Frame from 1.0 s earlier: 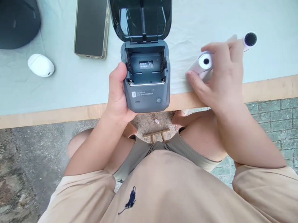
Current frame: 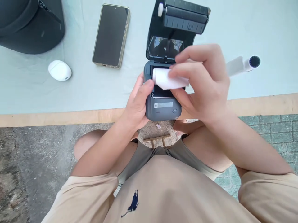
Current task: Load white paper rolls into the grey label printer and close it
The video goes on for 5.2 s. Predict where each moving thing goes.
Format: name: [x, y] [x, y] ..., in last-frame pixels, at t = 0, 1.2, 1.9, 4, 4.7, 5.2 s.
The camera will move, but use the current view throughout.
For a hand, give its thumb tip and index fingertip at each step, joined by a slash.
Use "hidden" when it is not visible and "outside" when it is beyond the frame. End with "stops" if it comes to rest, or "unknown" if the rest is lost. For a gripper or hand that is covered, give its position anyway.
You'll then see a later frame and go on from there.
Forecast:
grey label printer: [163, 87] [167, 91] [167, 90] [169, 88] stops
thick white paper roll with narrow core: [169, 79] [175, 81] [168, 85] [172, 92] [171, 108] [171, 112]
left hand: [151, 74]/[158, 70] [153, 73]/[166, 66] [154, 73]/[164, 70] [170, 109]/[157, 68] [169, 109]/[156, 68] [166, 94]/[164, 72]
right hand: [176, 82]/[170, 77] [176, 88]/[189, 92] [176, 91]/[180, 90] unknown

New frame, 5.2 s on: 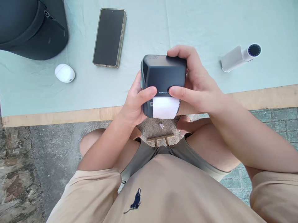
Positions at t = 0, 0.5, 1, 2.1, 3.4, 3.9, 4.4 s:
thick white paper roll with narrow core: [165, 107] [164, 105] [166, 85] [248, 24] [202, 56] stops
thin white paper roll with wide core: [242, 57] [242, 57] hidden hidden [242, 54] [248, 37] [182, 67]
left hand: [158, 88]/[157, 67] [136, 68]/[162, 70] [139, 67]/[163, 69] [141, 67]/[165, 71] [144, 67]/[167, 71] [148, 68]/[169, 69] [161, 79]/[161, 69]
right hand: [168, 92]/[167, 58] [174, 86]/[167, 54] [193, 59]/[197, 42] [258, 19]/[227, 22] [235, 67]/[244, 31] [265, 39]/[256, 20] [182, 78]/[186, 74]

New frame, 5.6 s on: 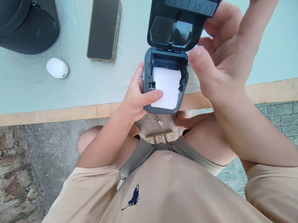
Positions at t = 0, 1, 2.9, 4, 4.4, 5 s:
thick white paper roll with narrow core: [201, 49] [201, 49] [201, 49] [212, 33] [191, 51] [164, 74]
thin white paper roll with wide core: [166, 84] [159, 106] hidden hidden hidden [244, 33]
left hand: [167, 88]/[159, 61] [152, 71]/[162, 58] [149, 65]/[165, 64] [140, 57]/[167, 66] [154, 70]/[159, 64] [158, 73]/[159, 67]
right hand: [190, 54]/outside [167, 90]/[163, 51] unknown

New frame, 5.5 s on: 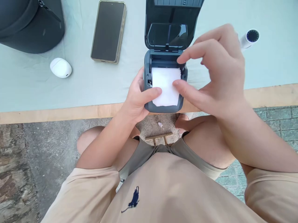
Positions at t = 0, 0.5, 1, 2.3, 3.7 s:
thick white paper roll with narrow core: [166, 81] [171, 86] [167, 102] [166, 105] [249, 36]
left hand: [164, 84]/[160, 67] [170, 94]/[166, 69] [166, 97]/[158, 64] [145, 65]/[166, 68] [155, 68]/[169, 69]
right hand: [174, 85]/[175, 68] [209, 39]/outside [178, 89]/[175, 79] [174, 95]/[167, 57] [238, 24]/[223, 15]

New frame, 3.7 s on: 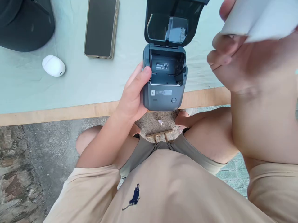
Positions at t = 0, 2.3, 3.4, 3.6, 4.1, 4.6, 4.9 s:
thick white paper roll with narrow core: [254, 17] hidden hidden [201, 49] stops
thin white paper roll with wide core: hidden [177, 59] [168, 79] [166, 90] [162, 103] [164, 100] [164, 100]
left hand: [151, 62]/[166, 63] [156, 65]/[162, 58] [166, 88]/[155, 52] [166, 87]/[150, 50] [158, 73]/[161, 60] [134, 53]/[166, 51] [135, 56]/[166, 57]

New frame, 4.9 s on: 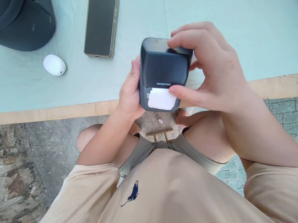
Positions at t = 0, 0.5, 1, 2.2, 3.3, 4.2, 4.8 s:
thick white paper roll with narrow core: [199, 48] [199, 48] [199, 48] [199, 48] [202, 23] [161, 62] [169, 65]
thin white paper roll with wide core: [162, 98] [160, 102] [171, 73] [240, 24] hidden [239, 13] [239, 13]
left hand: [134, 55]/[164, 56] [141, 65]/[159, 60] [151, 59]/[163, 55] [141, 56]/[159, 55] [143, 58]/[159, 55] [137, 56]/[160, 60] [164, 64]/[162, 58]
right hand: [169, 91]/[164, 52] [167, 91]/[164, 54] [178, 88]/[172, 69] [228, 40]/outside unknown

